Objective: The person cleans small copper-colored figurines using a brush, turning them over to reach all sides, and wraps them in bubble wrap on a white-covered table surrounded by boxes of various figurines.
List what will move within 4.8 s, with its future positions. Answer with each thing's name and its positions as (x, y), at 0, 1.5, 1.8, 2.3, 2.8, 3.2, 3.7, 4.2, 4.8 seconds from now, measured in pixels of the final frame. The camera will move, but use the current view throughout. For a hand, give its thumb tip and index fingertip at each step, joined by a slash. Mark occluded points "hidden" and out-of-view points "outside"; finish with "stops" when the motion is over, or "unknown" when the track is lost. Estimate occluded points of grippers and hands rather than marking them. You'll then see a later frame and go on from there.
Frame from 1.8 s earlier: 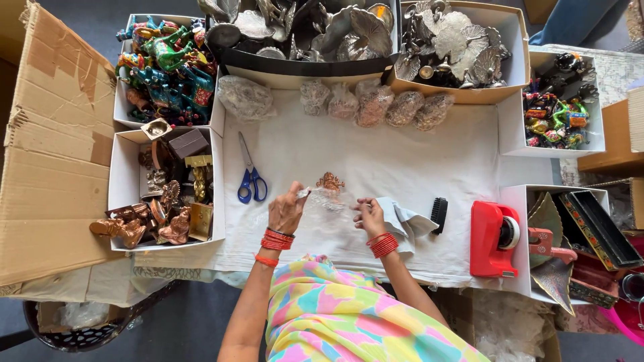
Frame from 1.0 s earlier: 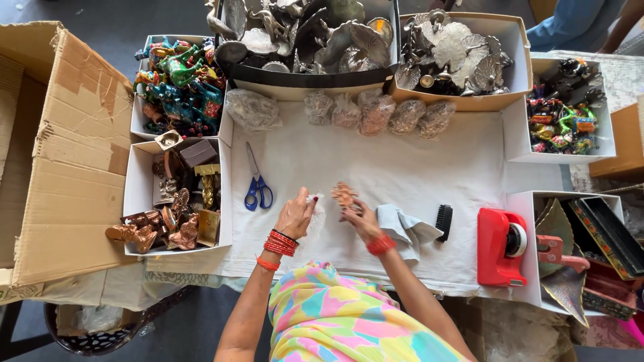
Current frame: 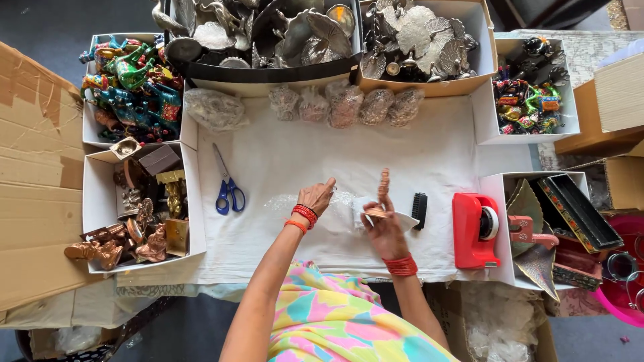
small copper figurine: (381, 196) (317, 204) stops
clear bubble wrap sheet: (307, 201) (311, 211) (309, 211) (313, 213) (302, 211) (294, 211) (324, 190) (320, 201) (321, 204)
left hand: (331, 191)/(330, 186) (312, 190)/(312, 190) (307, 186)/(310, 185) (314, 190)/(306, 182) (289, 192)/(275, 180) (272, 182)/(260, 196) (314, 184)/(313, 179) (340, 208)/(342, 197) (336, 220)/(344, 206)
right hand: (394, 214)/(379, 193) (323, 230)/(328, 205) (324, 227)/(327, 203) (325, 215)/(324, 196) (325, 214)/(322, 197) (325, 213)/(324, 197) (327, 213)/(325, 198) (333, 216)/(338, 201) (359, 210)/(360, 200)

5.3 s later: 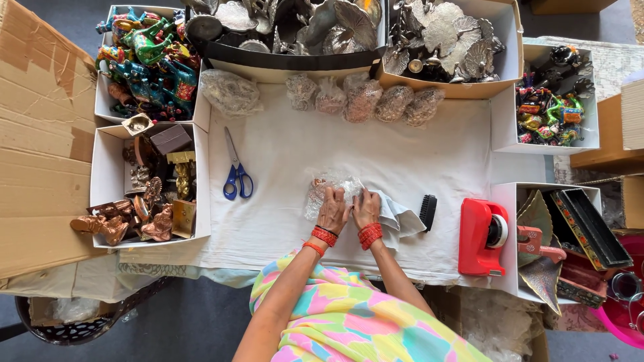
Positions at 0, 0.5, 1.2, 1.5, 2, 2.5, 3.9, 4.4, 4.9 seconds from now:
left hand: (348, 204)/(342, 191) (350, 200)/(341, 192) (347, 198)/(344, 192) (336, 200)/(332, 196) (340, 196)/(338, 191) (343, 197)/(344, 192) (340, 199)/(342, 190) (350, 202)/(355, 196) (352, 212)/(353, 207)
right hand: (356, 197)/(363, 186) (352, 194)/(356, 191) (356, 194)/(358, 190) (344, 198)/(342, 189) (345, 216)/(338, 205) (364, 206)/(357, 202) (346, 190)/(343, 186) (355, 203)/(349, 196) (366, 212)/(360, 204)

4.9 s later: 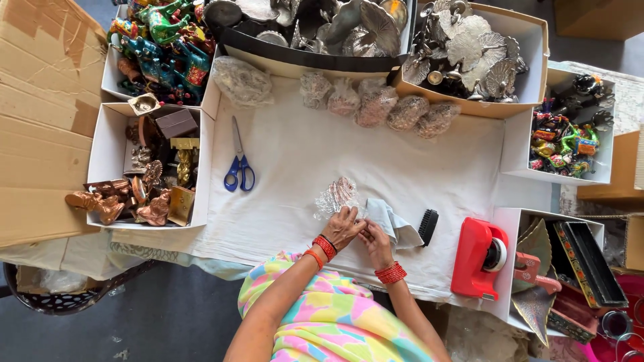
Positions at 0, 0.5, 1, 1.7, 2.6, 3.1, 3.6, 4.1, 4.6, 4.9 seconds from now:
clear bubble wrap sheet: (338, 199) (340, 200) (340, 200) (342, 197) (350, 204) (350, 206) (345, 202) stops
left hand: (356, 226)/(358, 222) (352, 230)/(353, 220) (351, 229)/(353, 216) (351, 214)/(356, 204) (333, 217)/(341, 206) (337, 220)/(339, 210) (327, 214)/(331, 203) (332, 217)/(330, 215) stops
right hand: (371, 227)/(365, 218) (362, 213)/(362, 216) (366, 211)/(364, 210) (371, 218)/(367, 216) (368, 229)/(363, 228) (361, 227)/(355, 224) (363, 222)/(350, 214) stops

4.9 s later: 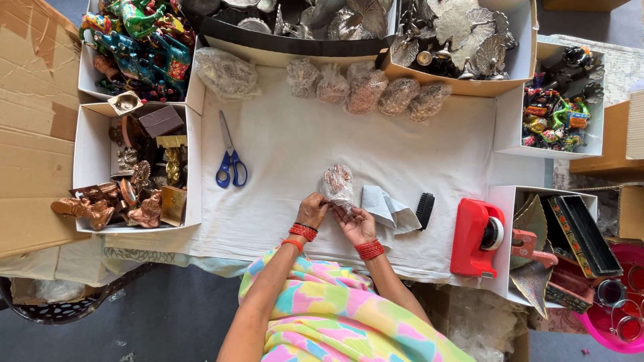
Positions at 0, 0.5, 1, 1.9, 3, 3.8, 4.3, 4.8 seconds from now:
small copper figurine: (337, 185) (338, 184) (343, 183) (342, 170) (351, 159) (354, 162) (352, 159) (363, 163)
clear bubble wrap sheet: (336, 186) (338, 185) (344, 185) (342, 170) (351, 158) (354, 161) (352, 159) (363, 163)
left hand: (328, 204)/(326, 201) (330, 202)/(337, 174) (340, 196)/(343, 179) (340, 183)/(340, 172) (350, 173)/(348, 161) (350, 167)/(351, 159) (344, 161)/(346, 154) (353, 166)/(355, 160)
right hand: (354, 208)/(345, 203) (352, 206)/(347, 203) (362, 203)/(356, 199) (361, 198)/(360, 183) (358, 193)/(353, 187) (356, 187)/(353, 180) (363, 192)/(370, 177) (370, 189)/(368, 183)

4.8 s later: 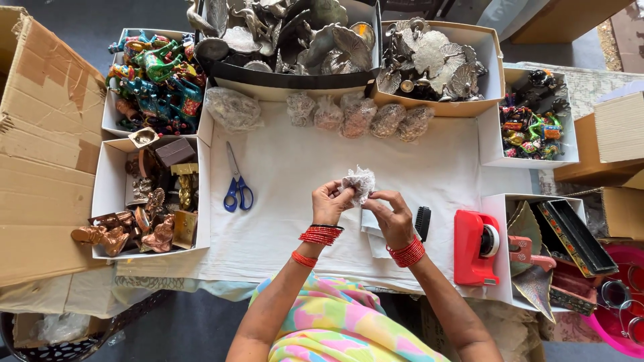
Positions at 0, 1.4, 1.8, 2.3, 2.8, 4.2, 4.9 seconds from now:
small copper figurine: (359, 184) (365, 185) (375, 183) (353, 186) (334, 182) (324, 170) (322, 164)
clear bubble wrap sheet: (359, 184) (366, 187) (372, 185) (351, 188) (334, 185) (324, 170) (322, 164)
left hand: (351, 188)/(352, 182) (368, 217)/(368, 203) (364, 221)/(363, 198) (341, 200)/(346, 189) (323, 190)/(338, 174) (319, 177)/(313, 169) (314, 168)/(313, 156)
right hand: (368, 206)/(365, 200) (375, 215)/(385, 194) (371, 216)/(373, 204) (344, 233)/(340, 222) (408, 230)/(409, 215) (347, 176)/(342, 163) (338, 174)/(331, 170)

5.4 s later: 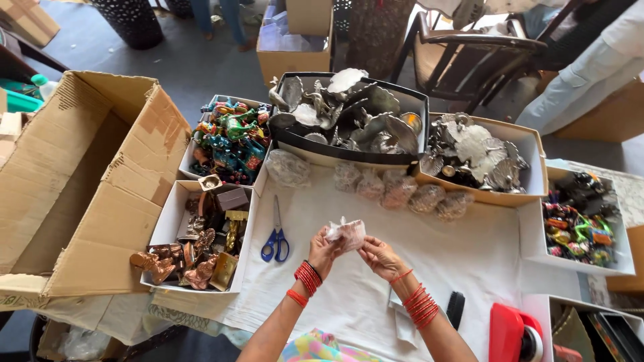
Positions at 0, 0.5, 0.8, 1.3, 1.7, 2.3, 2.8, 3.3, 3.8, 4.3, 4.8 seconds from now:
small copper figurine: (347, 234) (321, 188) (325, 180) (321, 154) (321, 152) (331, 160) (354, 195) stops
clear bubble wrap sheet: (347, 234) (321, 187) (325, 180) (321, 154) (321, 152) (331, 160) (354, 195) stops
light blue cloth: (404, 317) (404, 317) (404, 317) (404, 317) (404, 317) (404, 317) (404, 317) (404, 317) (404, 317) (439, 329) (460, 313)
left hand: (342, 237)/(340, 230) (321, 209)/(319, 203) (324, 203)/(319, 195) (324, 186)/(320, 183) (330, 191)/(317, 182) (334, 202)/(319, 188) (346, 262)/(345, 247) (355, 288)/(359, 284) (363, 292)/(369, 287) (383, 322)/(388, 315) (190, 269)/(181, 260)
right hand: (364, 240)/(362, 237) (337, 212)/(332, 212) (337, 210)/(337, 206) (335, 198)/(335, 194) (337, 199)/(336, 192) (344, 293)/(336, 287) outside/(357, 338) outside outside (419, 345)/(436, 319) (458, 329)/(460, 317)

